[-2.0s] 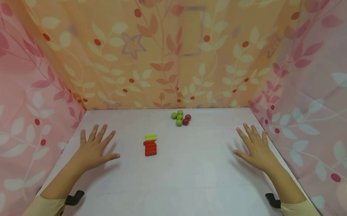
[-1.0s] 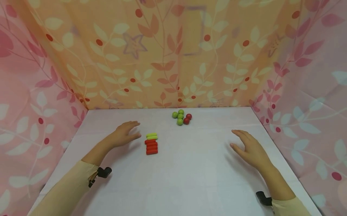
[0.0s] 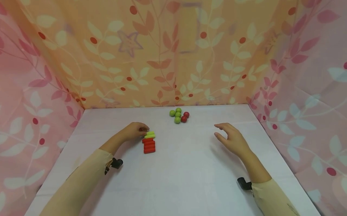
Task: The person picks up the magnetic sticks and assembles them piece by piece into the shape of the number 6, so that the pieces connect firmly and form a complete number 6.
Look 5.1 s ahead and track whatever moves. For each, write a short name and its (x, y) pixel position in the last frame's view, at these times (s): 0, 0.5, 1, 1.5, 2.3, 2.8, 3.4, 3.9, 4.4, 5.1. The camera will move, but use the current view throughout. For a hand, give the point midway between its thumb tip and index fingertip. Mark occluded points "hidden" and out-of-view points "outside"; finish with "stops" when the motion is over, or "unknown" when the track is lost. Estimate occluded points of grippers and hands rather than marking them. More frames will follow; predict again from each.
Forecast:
yellow-green magnetic stick: (150, 133) (149, 132) (156, 131) (173, 146) (179, 154) (179, 155) (179, 155) (180, 154) (179, 153) (178, 147)
red magnetic ball: (184, 119) (184, 119) (184, 119) (184, 119) (184, 119) (184, 121) (185, 122) (186, 129) (190, 139) (189, 144)
left hand: (146, 133) (147, 132) (155, 133) (171, 148) (177, 155) (177, 155) (177, 156) (178, 156) (178, 155) (175, 149)
right hand: (215, 130) (211, 130) (205, 127) (191, 118) (184, 117) (183, 119) (184, 121) (184, 128) (189, 139) (188, 145)

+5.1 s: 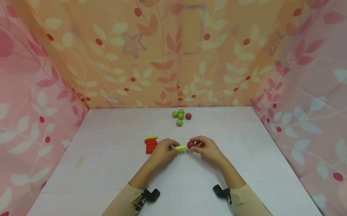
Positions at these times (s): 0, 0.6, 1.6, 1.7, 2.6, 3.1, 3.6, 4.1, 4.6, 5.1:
green magnetic ball: (179, 122) (179, 122) (179, 122) (179, 122) (179, 122) (179, 123) (179, 124) (177, 127) (170, 137) (172, 145)
left hand: (177, 150) (177, 149) (178, 152) (178, 152) (177, 121) (178, 123) (179, 124) (176, 128) (171, 138) (172, 146)

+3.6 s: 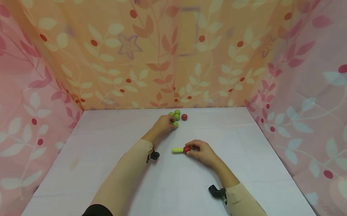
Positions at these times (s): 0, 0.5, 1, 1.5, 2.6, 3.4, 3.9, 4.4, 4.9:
yellow-green magnetic stick: (178, 151) (177, 150) (178, 148) (179, 146) (180, 146) (182, 145) (182, 145) (179, 140) (179, 138)
red magnetic ball: (187, 149) (187, 150) (187, 148) (188, 146) (189, 146) (191, 145) (191, 145) (187, 138) (188, 136)
green magnetic ball: (175, 125) (173, 128) (166, 138) (168, 145) (171, 146) (173, 145) (173, 145) (170, 140) (170, 137)
left hand: (175, 125) (172, 129) (167, 139) (168, 147) (170, 146) (172, 146) (167, 144) (147, 150) (147, 153)
right hand: (186, 150) (185, 150) (186, 148) (187, 147) (187, 147) (184, 146) (183, 146) (180, 141) (180, 138)

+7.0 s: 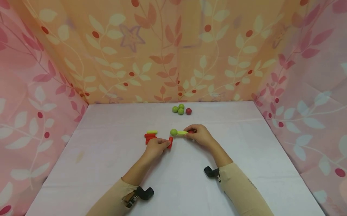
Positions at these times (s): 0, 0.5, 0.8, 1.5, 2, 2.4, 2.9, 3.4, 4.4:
right hand: (184, 134) (184, 135) (184, 135) (184, 136) (183, 137) (183, 137) (182, 137) (182, 137) (187, 111)

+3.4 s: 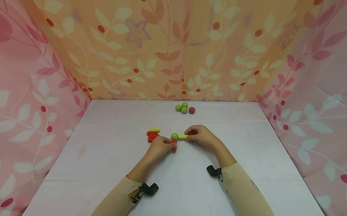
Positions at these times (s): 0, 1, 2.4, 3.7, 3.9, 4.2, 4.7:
red magnetic ball: (192, 110) (191, 111) (183, 136) (174, 152) stops
right hand: (185, 136) (190, 110) (182, 136) (174, 153) (174, 153) (176, 151) (183, 135)

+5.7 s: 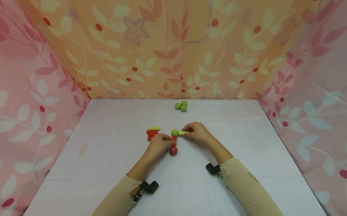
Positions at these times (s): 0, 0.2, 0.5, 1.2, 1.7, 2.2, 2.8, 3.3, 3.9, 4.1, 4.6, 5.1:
yellow-green magnetic stick: (154, 128) (154, 128) (154, 128) (155, 128) (153, 124) (157, 136) (165, 157) (173, 158) (173, 157) stops
left hand: (173, 142) (169, 138) (157, 127) (151, 127) (151, 124) (155, 138) (164, 159) (172, 161) (172, 159) stops
right hand: (182, 134) (182, 134) (181, 133) (182, 132) (183, 132) (183, 132) (183, 131) (182, 131) (183, 131) (182, 131) (182, 131) (184, 115)

